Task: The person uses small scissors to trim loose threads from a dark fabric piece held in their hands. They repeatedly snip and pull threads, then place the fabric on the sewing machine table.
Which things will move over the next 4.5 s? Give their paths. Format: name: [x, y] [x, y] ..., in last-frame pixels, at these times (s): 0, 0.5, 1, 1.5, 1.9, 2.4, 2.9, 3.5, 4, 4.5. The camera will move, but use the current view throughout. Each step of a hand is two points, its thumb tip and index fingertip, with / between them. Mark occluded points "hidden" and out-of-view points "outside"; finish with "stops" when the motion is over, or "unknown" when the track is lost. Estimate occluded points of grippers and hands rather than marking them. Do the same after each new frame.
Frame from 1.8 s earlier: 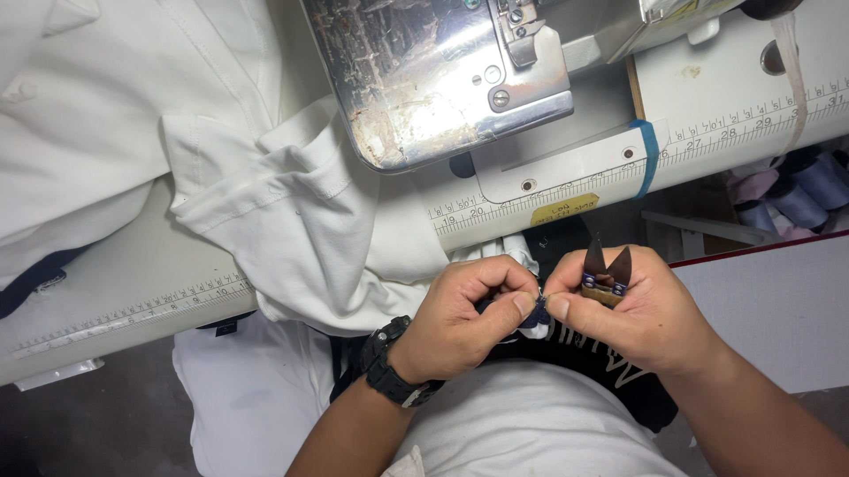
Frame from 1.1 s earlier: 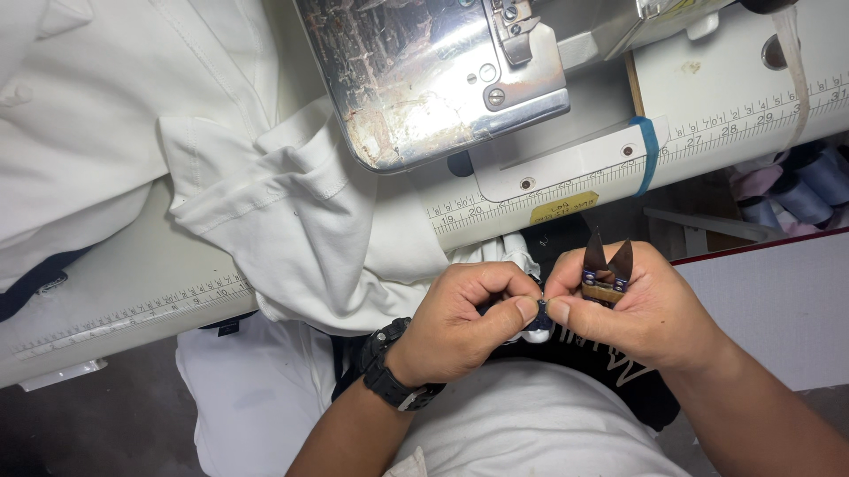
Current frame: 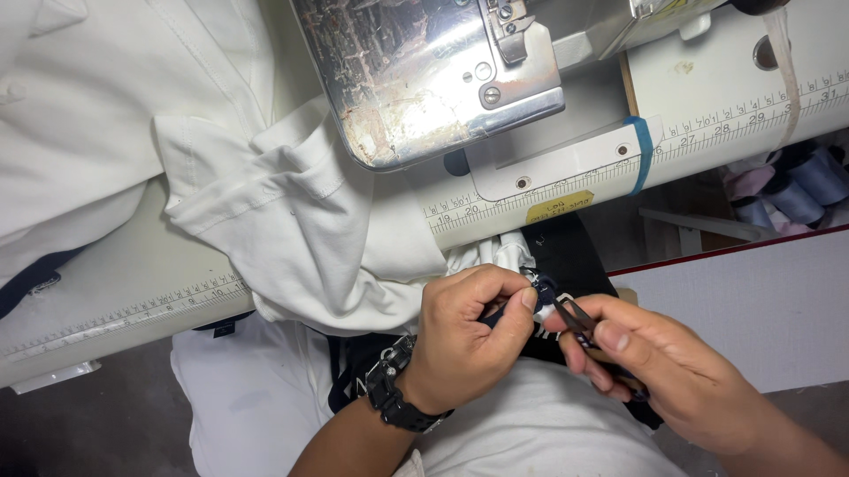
small dark thread snips: [590, 337] [575, 329] [568, 319] [582, 314] [576, 310] [563, 300] [563, 303] [571, 310] [564, 306] [566, 304]
left hand: [530, 291]/[530, 304] [533, 301]/[534, 312] [534, 300]/[538, 310] [545, 299]/[559, 287] [534, 294]/[532, 285] [534, 294]/[532, 287] [536, 298]/[538, 289] [533, 294]/[536, 287] stops
right hand: [603, 328]/[542, 325] [589, 331]/[547, 339] [576, 325]/[549, 331] [601, 299]/[561, 332] [595, 305]/[570, 350] [580, 311]/[555, 318] [576, 307]/[560, 329] [587, 308]/[557, 332] [580, 307]/[557, 328] [578, 295]/[554, 325]

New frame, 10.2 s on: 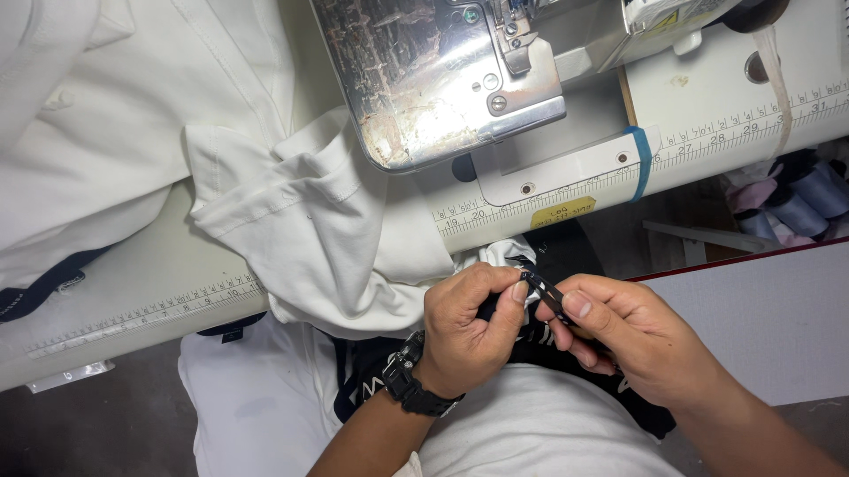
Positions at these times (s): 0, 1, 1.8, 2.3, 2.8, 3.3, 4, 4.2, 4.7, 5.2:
small dark thread snips: [553, 299] [545, 297] [581, 279] [604, 271] [592, 266] [594, 273] [605, 272] [599, 277] [615, 276] [624, 295]
left hand: [519, 286]/[523, 286] [520, 289]/[523, 289] [532, 294]/[522, 290] [521, 282]/[522, 295] [517, 279]/[528, 276] [510, 253]/[520, 272] [514, 283]/[513, 266] [509, 281]/[511, 285] [491, 237]/[500, 256] [556, 294]/[548, 292]
right hand: [568, 297]/[542, 322] [551, 295]/[543, 322] [538, 287]/[541, 297] [563, 269]/[557, 280] [543, 284]/[543, 275] [545, 271]/[537, 283] [554, 273]/[546, 280] [549, 277]/[541, 284] [564, 270]/[548, 274] [567, 304]/[564, 270]

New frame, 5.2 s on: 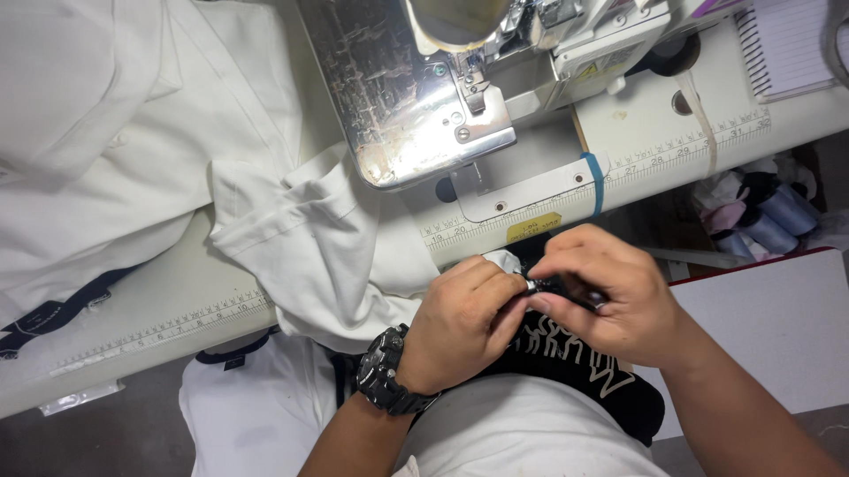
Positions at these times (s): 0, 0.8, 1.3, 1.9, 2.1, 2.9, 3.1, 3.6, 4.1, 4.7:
small dark thread snips: [584, 291] [570, 267] [577, 270] [616, 233] [603, 270] [579, 267] [564, 287] [554, 281] [570, 269] [535, 302]
left hand: [526, 293]/[521, 293] [520, 292]/[519, 293] [521, 289]/[519, 289] [513, 284]/[513, 282] [506, 273]/[510, 274] [512, 275]/[518, 290] [512, 276]/[515, 288] [509, 298]/[500, 311] [503, 282]/[509, 300] [510, 289]/[508, 310]
right hand: [537, 302]/[533, 273] [534, 262]/[537, 271] [527, 274]/[529, 269] [582, 220]/[584, 242] [550, 264]/[551, 263] [536, 258]/[535, 264] [526, 274]/[522, 281] [543, 291]/[540, 293] [526, 267]/[515, 262] [519, 298]/[530, 290]

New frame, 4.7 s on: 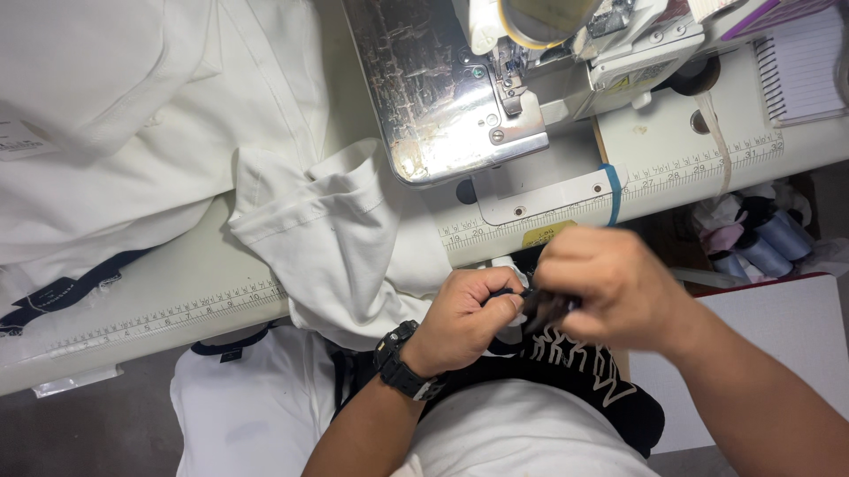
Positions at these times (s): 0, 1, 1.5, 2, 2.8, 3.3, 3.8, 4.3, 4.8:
small dark thread snips: [550, 306] [590, 236] [566, 259] [576, 260] [527, 297] [529, 310] [586, 304] [600, 296] [590, 312]
left hand: [526, 293]/[523, 313] [512, 296]/[507, 308] [502, 281]/[514, 289] [500, 270]/[504, 274] [491, 272]/[495, 277] [497, 290]/[501, 280] [522, 323]/[530, 322] [527, 323]/[529, 310] [513, 300]/[520, 288]
right hand: [535, 301]/[546, 295] [564, 228]/[572, 242] [521, 274]/[516, 275] [539, 259]/[537, 273] [542, 302]/[519, 310] [543, 312]/[524, 319] [541, 294]/[547, 290] [549, 294]/[559, 287] [533, 313]/[535, 295]

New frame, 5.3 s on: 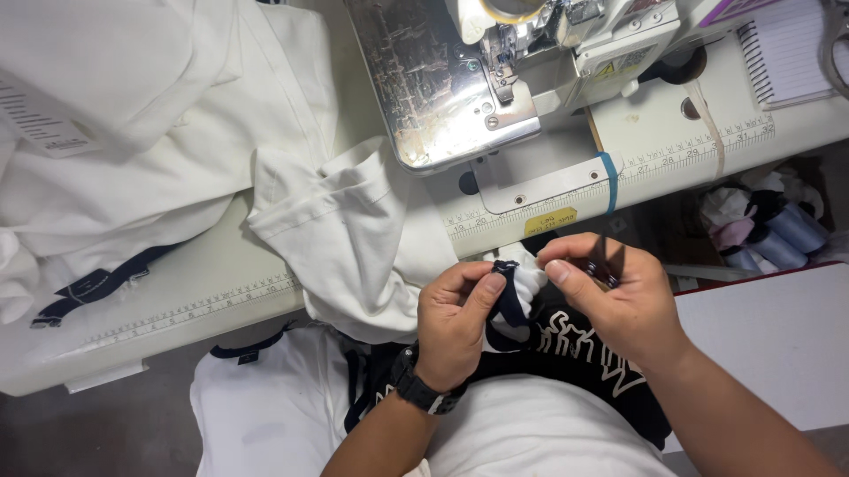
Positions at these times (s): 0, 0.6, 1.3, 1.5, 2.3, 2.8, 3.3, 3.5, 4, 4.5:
small dark thread snips: [604, 268] [556, 298] [585, 300] [572, 326] [672, 253] [577, 176] [582, 167] [579, 162] [572, 140] [567, 127]
white shirt with navy trim: [379, 258] [360, 280] [314, 305] [307, 327] [443, 272] [309, 158] [301, 147] [300, 143] [294, 167] [296, 174]
left hand: [493, 273]/[498, 266] [479, 315]/[480, 313] [466, 383]/[442, 375] [473, 431]/[460, 345] [514, 153]/[431, 143] [537, 145]/[496, 129] [515, 154]/[498, 164] [517, 152]/[503, 158] [496, 130]/[499, 134] [466, 117]/[473, 125]
right hand: [546, 273]/[531, 258] [507, 325]/[508, 319] [514, 325]/[512, 298] [496, 352]/[488, 333] [570, 255]/[591, 220] [533, 174]/[540, 161] [528, 166]/[532, 155] [524, 179]/[526, 152] [529, 124]/[520, 133] [521, 111]/[531, 120]

